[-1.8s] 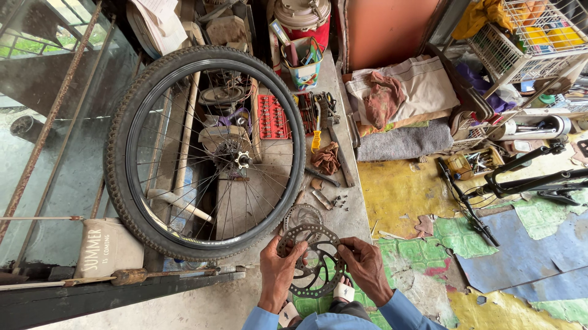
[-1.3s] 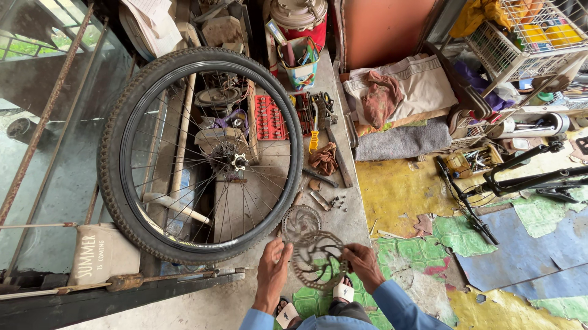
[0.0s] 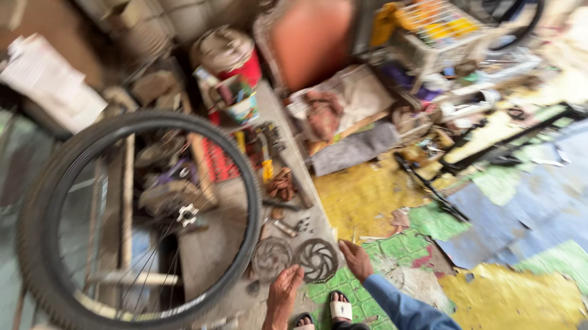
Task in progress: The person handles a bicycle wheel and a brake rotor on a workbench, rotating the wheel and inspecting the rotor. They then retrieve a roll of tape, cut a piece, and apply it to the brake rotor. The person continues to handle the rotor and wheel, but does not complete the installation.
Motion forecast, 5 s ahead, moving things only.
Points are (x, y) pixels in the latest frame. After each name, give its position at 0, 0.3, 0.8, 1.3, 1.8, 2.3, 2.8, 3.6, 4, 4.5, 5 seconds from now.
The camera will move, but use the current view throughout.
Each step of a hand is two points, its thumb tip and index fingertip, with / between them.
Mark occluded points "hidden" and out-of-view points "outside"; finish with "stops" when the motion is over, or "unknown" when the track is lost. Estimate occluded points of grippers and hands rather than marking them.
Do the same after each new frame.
left hand: (302, 257)/(301, 257) (314, 235)/(343, 234) (452, 296)/(479, 304) outside outside outside outside outside outside outside outside
right hand: (333, 232)/(333, 230) (319, 276)/(322, 240) outside outside outside outside outside outside unknown

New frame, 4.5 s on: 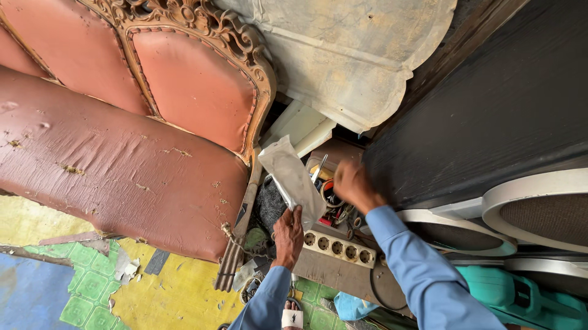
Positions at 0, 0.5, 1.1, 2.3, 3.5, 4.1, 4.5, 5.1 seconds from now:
roll of masking tape: (329, 193) (329, 192) (351, 158) (221, 269) outside hidden hidden hidden
white plastic packet with coiled cable: (292, 180) (276, 178) (302, 176) (336, 215) hidden hidden hidden hidden
left hand: (298, 208)/(300, 215) (282, 212)/(279, 222) (302, 209)/(303, 201) (177, 284)/(209, 242) outside unknown
right hand: (339, 172)/(339, 175) (336, 203)/(335, 200) (364, 158)/(358, 160) (242, 269)/(233, 261) outside unknown

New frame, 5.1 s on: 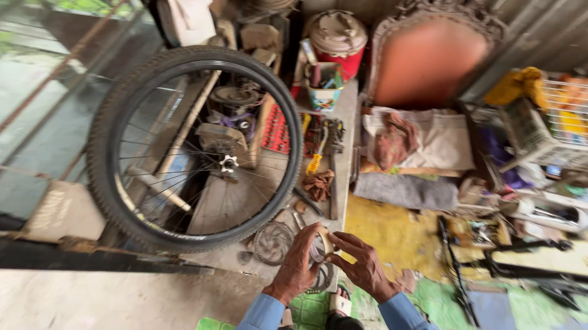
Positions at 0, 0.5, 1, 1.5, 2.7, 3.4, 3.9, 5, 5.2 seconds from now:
roll of masking tape: (321, 245) (331, 239) (324, 233) (321, 226) (323, 228) (320, 219) (322, 216) (324, 218) (324, 222)
left hand: (320, 262)/(318, 224) (345, 260)/(323, 218) (338, 248)/(315, 217) (329, 230)/(314, 219) (305, 213)/(324, 223) (325, 233)/(312, 206) (334, 236)/(310, 203) (335, 237)/(312, 205) (335, 240)/(313, 208)
right hand: (329, 259)/(330, 235) (346, 240)/(338, 228) (345, 245)/(334, 235) (336, 243)/(335, 230) (338, 247)/(334, 233) (341, 227)/(341, 212) (343, 226)/(344, 214) (346, 221)/(346, 220) (346, 223)/(347, 223)

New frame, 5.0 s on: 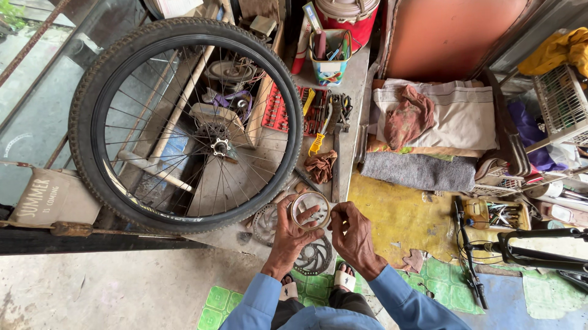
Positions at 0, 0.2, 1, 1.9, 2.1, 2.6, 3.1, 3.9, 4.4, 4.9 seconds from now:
left hand: (321, 232)/(299, 196) (321, 234)/(302, 199) (321, 233)/(301, 198) (322, 233)/(304, 203) (318, 229)/(300, 203) (324, 233)/(304, 205) (325, 231)/(306, 205) (323, 232)/(300, 208) (321, 226)/(299, 208) (338, 243)/(325, 208)
right hand: (335, 214)/(335, 213) (336, 215)/(337, 215) (335, 217)/(341, 206) (340, 216)/(342, 205) (335, 216)/(332, 207) (337, 218)/(339, 216) (340, 223)/(342, 221) (333, 216)/(335, 215) (332, 227)/(333, 226) (339, 232)/(339, 226)

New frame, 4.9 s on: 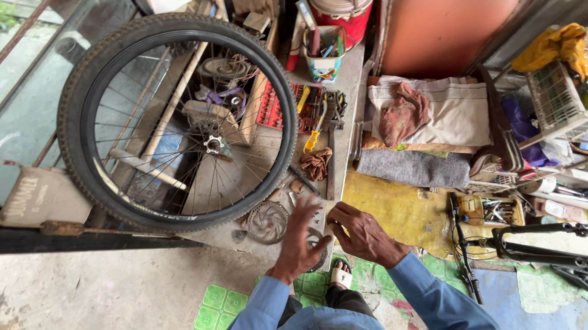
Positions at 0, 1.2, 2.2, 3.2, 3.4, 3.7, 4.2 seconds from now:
strip of masking tape: hidden (333, 231) (329, 241) (325, 229) stops
left hand: (331, 239)/(318, 204) (319, 216)/(319, 213) (312, 223)/(313, 222) (318, 214)/(316, 213) stops
right hand: (332, 228)/(332, 222) (341, 238)/(343, 236) (342, 256)/(345, 253) (336, 238)/(332, 225) (333, 238)/(327, 224) stops

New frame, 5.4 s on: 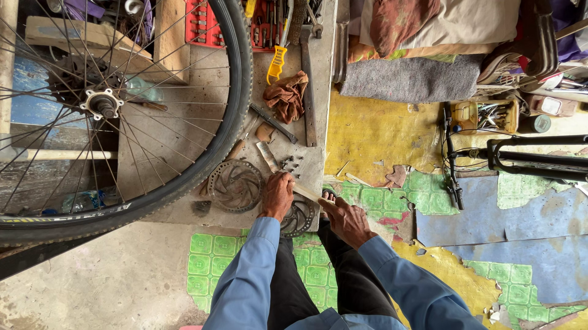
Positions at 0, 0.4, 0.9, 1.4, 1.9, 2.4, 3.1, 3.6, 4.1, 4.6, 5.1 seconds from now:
dark steel brake rotor: (293, 215) (293, 215) (293, 215) (293, 215) (293, 215) (293, 215) (293, 215) (293, 215) (293, 215) (292, 219) (285, 233)
strip of masking tape: (308, 193) (302, 191) (302, 192) (303, 191) (303, 191) (304, 191) (305, 193) (303, 192) (304, 195) (299, 202) (287, 219)
left hand: (296, 176)/(294, 177) (289, 175)/(286, 175) (288, 175)/(286, 175) (289, 175)/(285, 174) (289, 174)/(287, 172) (288, 174)/(287, 172) (303, 184)/(283, 162) (297, 181)/(281, 164) (284, 175)/(281, 167) (273, 206)/(262, 190) (287, 218)/(267, 212)
right hand: (321, 204)/(313, 193) (316, 203)/(307, 190) (314, 201)/(305, 190) (314, 199)/(305, 188) (313, 198)/(304, 187) (312, 198)/(303, 186) (312, 200)/(304, 188) (312, 200)/(304, 187) (310, 203)/(308, 180) (310, 208)/(311, 185) (301, 214)/(297, 201)

